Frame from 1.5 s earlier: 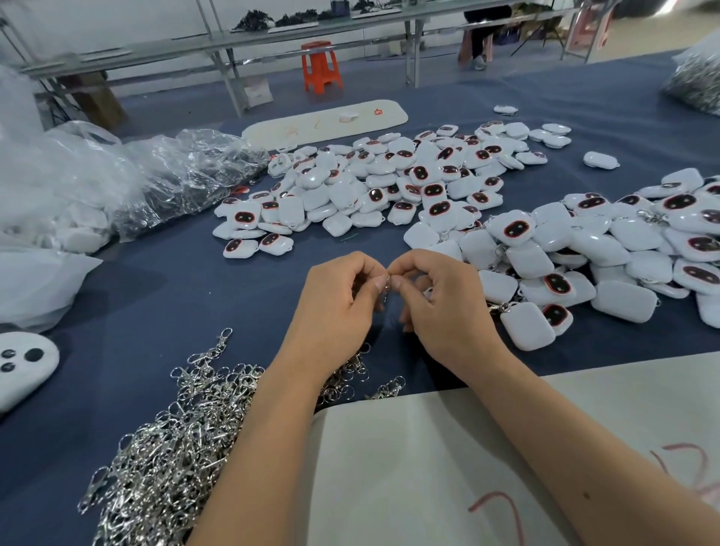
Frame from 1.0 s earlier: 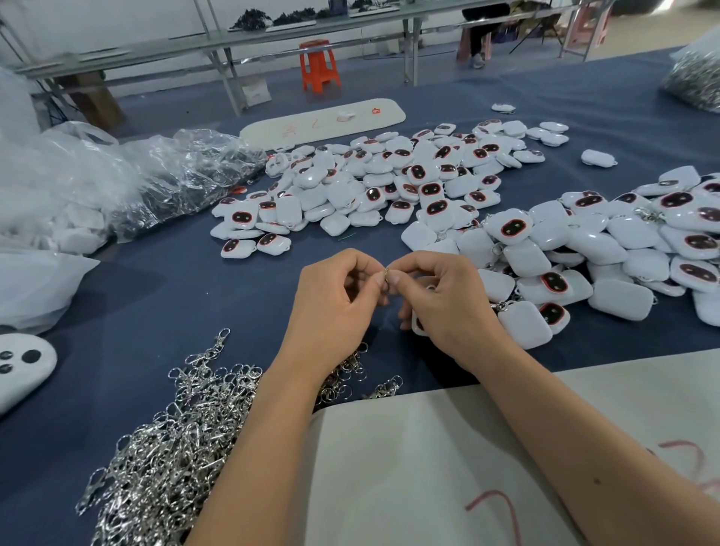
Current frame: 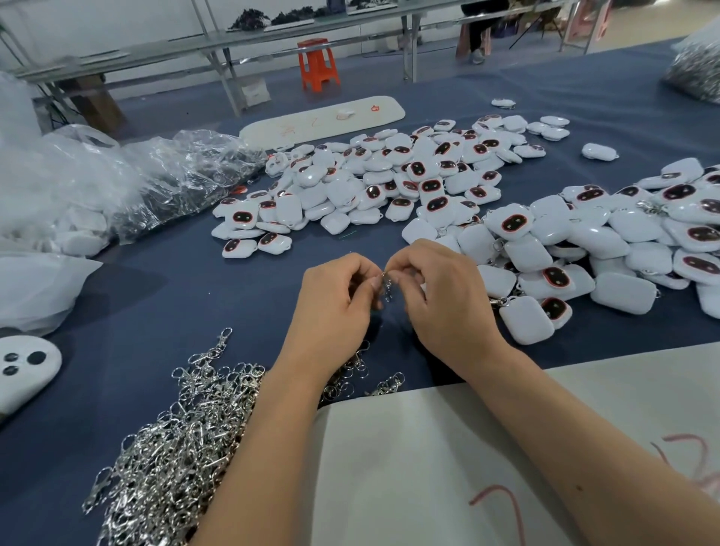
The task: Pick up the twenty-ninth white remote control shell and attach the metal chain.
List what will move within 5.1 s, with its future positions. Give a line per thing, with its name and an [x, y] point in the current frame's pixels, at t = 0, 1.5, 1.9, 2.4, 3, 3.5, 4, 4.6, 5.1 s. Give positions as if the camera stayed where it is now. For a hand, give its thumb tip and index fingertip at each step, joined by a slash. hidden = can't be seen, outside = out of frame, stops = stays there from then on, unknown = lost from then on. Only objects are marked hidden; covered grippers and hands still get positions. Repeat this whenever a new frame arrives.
white remote control shell: hidden [418, 279] [425, 266] [422, 276] [423, 279] [424, 281] [427, 280] [430, 283] [432, 267]
metal keychain clasp: [387, 287] [380, 280] [383, 283] [385, 272] [382, 283] [382, 286] [385, 287] [389, 286] [387, 281]
right hand: [401, 270]/[394, 276] [413, 281]/[414, 251] [417, 254]/[400, 239] [393, 270]/[386, 279] [393, 280]/[388, 285] [393, 283]/[386, 286] [391, 280]/[384, 288] [396, 278]/[389, 283] [413, 270]/[422, 250]

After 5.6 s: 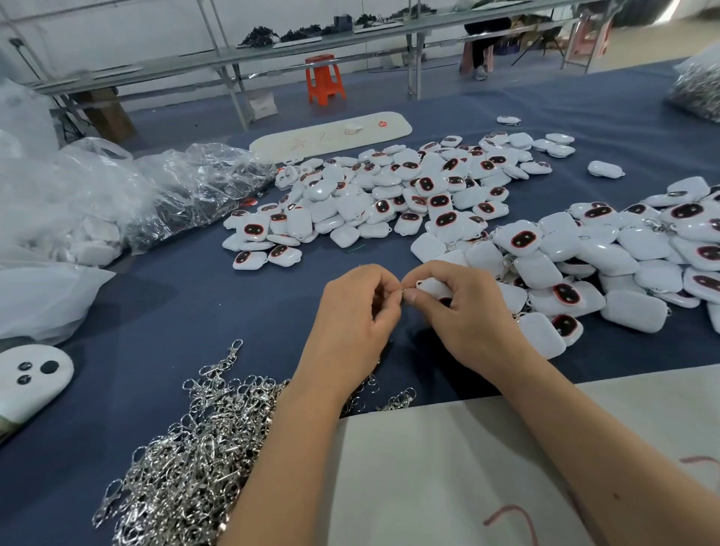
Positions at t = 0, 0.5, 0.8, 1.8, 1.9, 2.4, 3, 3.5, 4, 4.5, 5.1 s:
white remote control shell: [434, 290] [434, 286] [438, 273] [438, 290] [437, 293] [430, 288] [418, 285] [417, 266] [424, 276] [416, 266] [417, 269]
metal keychain clasp: [403, 292] [404, 288] [411, 305] [417, 310] [418, 311] [411, 301] [394, 299] [389, 264] [398, 283] [387, 261] [377, 280]
left hand: [392, 294]/[400, 299] [390, 286]/[396, 293] [397, 292]/[403, 302] [401, 306]/[407, 312] [405, 299]/[408, 306] [400, 290]/[410, 291] [375, 302]/[391, 307] [386, 269]/[391, 264] [381, 280]/[399, 283] [389, 272]/[386, 261] [378, 284]/[394, 278]
right hand: [409, 290]/[402, 294] [417, 282]/[405, 275] [421, 266]/[420, 256] [423, 282]/[417, 292] [424, 280]/[418, 289] [421, 273]/[427, 282] [398, 295]/[411, 277] [413, 274]/[413, 257] [422, 264]/[415, 267] [407, 282]/[413, 252] [414, 277]/[409, 261]

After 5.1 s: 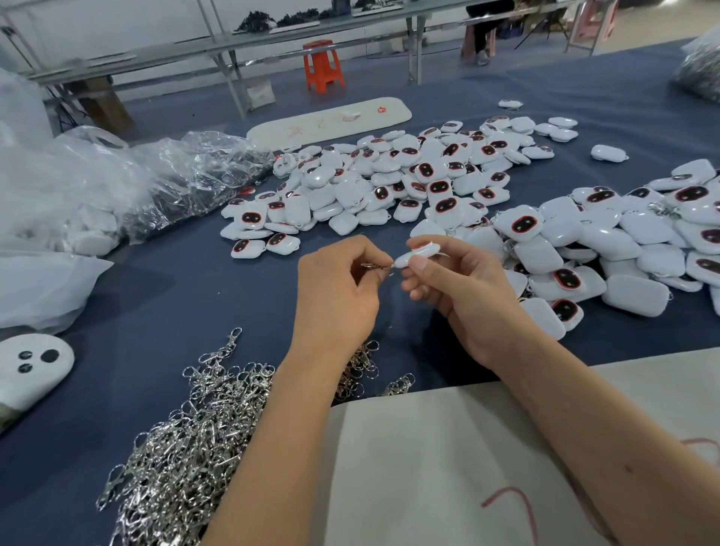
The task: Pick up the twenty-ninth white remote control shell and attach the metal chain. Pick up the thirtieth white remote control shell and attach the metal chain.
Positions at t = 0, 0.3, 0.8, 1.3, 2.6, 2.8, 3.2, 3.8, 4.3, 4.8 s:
metal keychain clasp: [376, 267] [383, 253] [372, 256] [380, 267] hidden hidden hidden hidden hidden hidden
white remote control shell: [426, 229] [426, 229] [426, 229] [426, 229] [426, 229] [426, 229] [414, 228] [431, 249] [426, 265] [416, 279]
left hand: [377, 271]/[392, 265] [386, 264]/[387, 254] [376, 262]/[379, 254] [383, 269]/[386, 263] [378, 280]/[384, 277] [378, 278]/[385, 276] [374, 277]/[383, 274] [368, 280]/[377, 276] [401, 340]/[392, 320] [364, 335]/[378, 317]
right hand: [413, 263]/[407, 247] [413, 265]/[408, 239] [410, 266]/[406, 245] [411, 261]/[414, 243] [496, 251]/[492, 237] [476, 225]/[500, 232] [418, 251]/[411, 234] [433, 269]/[434, 251] [416, 265]/[423, 267] [409, 275]/[391, 265]

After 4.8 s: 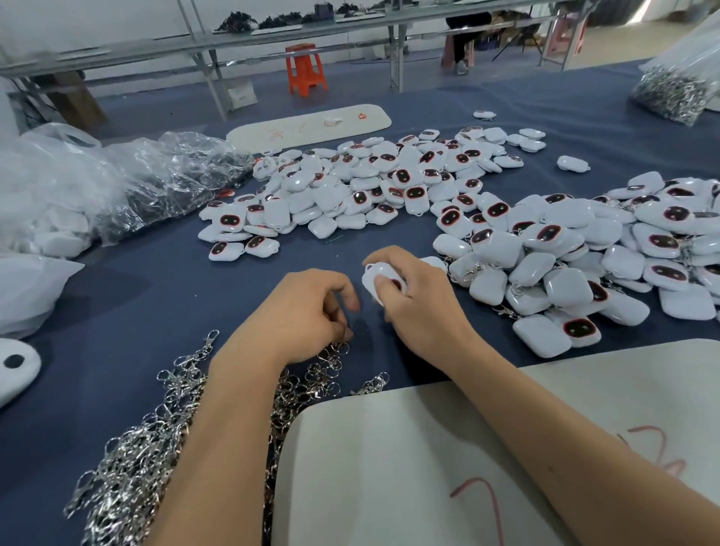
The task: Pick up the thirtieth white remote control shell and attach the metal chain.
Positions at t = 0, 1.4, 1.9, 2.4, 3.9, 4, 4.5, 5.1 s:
white remote control shell: [384, 280] [412, 286] [422, 277] [425, 275] [417, 261] [409, 255] [418, 263] [422, 264]
metal keychain clasp: hidden [376, 292] [381, 278] [386, 281] [381, 278] [384, 280] [396, 294] [399, 293]
left hand: [341, 336]/[355, 318] [365, 285]/[369, 285] [371, 275]/[378, 276] [373, 272]/[383, 273] [367, 268]/[375, 277] [369, 271]/[377, 279] [379, 282]/[388, 290] [380, 281]/[388, 290]
right hand: [385, 277]/[368, 268] [381, 280]/[373, 281] [388, 270]/[382, 272] [389, 269]/[382, 272] [411, 255]/[415, 249] [400, 259]/[412, 246] [416, 249]/[411, 262] [420, 251]/[414, 266]

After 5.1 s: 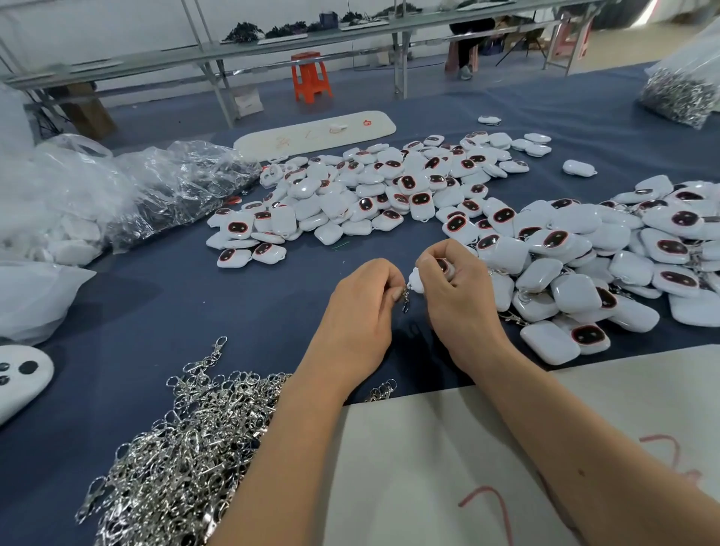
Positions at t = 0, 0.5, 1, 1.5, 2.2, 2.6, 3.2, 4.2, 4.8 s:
white remote control shell: [430, 275] [430, 274] [430, 274] [429, 270] [428, 275] [427, 268] [417, 264] [414, 263] [406, 271]
metal keychain clasp: [405, 299] [406, 299] [407, 301] [406, 294] [405, 299] [410, 278] [387, 277] [385, 284] [371, 289]
left hand: [386, 288]/[394, 297] [387, 288]/[396, 295] [388, 283]/[396, 291] [386, 284]/[396, 288] [384, 293]/[395, 296] [400, 277]/[408, 267] [376, 271]/[386, 267] [381, 270]/[381, 265] [368, 273]/[374, 267]
right hand: [426, 257]/[420, 272] [426, 258]/[422, 271] [425, 256]/[425, 270] [422, 249]/[425, 263] [423, 265]/[421, 273] [429, 247]/[428, 261] [403, 262]/[407, 256] [406, 248]/[410, 266] [387, 273]/[396, 269]

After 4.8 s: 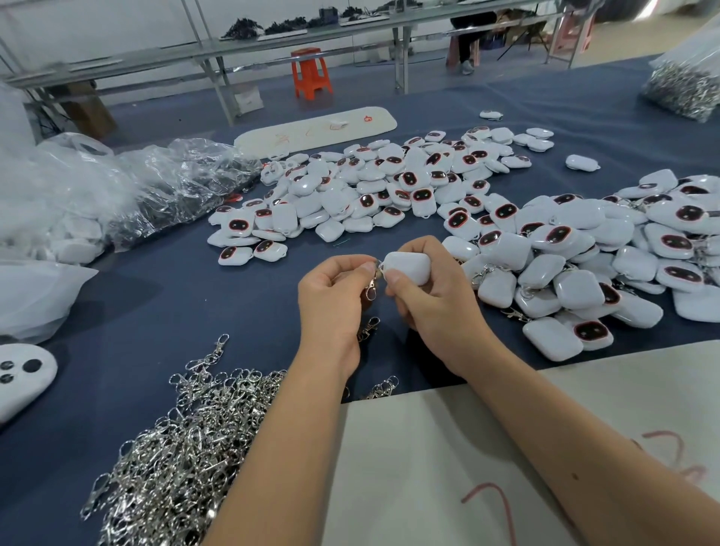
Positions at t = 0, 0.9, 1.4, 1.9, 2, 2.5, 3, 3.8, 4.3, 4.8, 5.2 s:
white remote control shell: [407, 268] [412, 259] [412, 263] [415, 263] [418, 263] [417, 260] [414, 264] [439, 255] hidden hidden hidden
metal keychain clasp: [372, 286] [382, 285] [388, 284] [393, 292] [396, 293] [394, 287] [397, 292] [416, 286] hidden hidden hidden
white remote control shell: hidden hidden [358, 223] [358, 223] [358, 223] [358, 223] [358, 223] [358, 223] [358, 223] [367, 241] [375, 256]
metal keychain clasp: [369, 328] [369, 328] [369, 328] [369, 328] [369, 328] [369, 328] [369, 328] [369, 328] [369, 328] [373, 325] [350, 297]
left hand: [370, 270]/[375, 264] [394, 263]/[387, 263] [395, 274]/[378, 273] [392, 273]/[388, 283] [395, 272]/[392, 282] [389, 266]/[386, 275] [389, 283]/[391, 286] [393, 279]/[398, 283] [344, 283]/[352, 284] [383, 333]/[371, 319] [350, 290]/[342, 287]
right hand: [389, 270]/[397, 266] [413, 251]/[405, 259] [408, 252]/[403, 261] [411, 249]/[407, 261] [415, 247]/[409, 262] [409, 246]/[410, 256] [406, 248]/[404, 260] [437, 234]/[430, 245] [397, 244]/[398, 212] [344, 263]/[320, 230] [389, 260]/[365, 225]

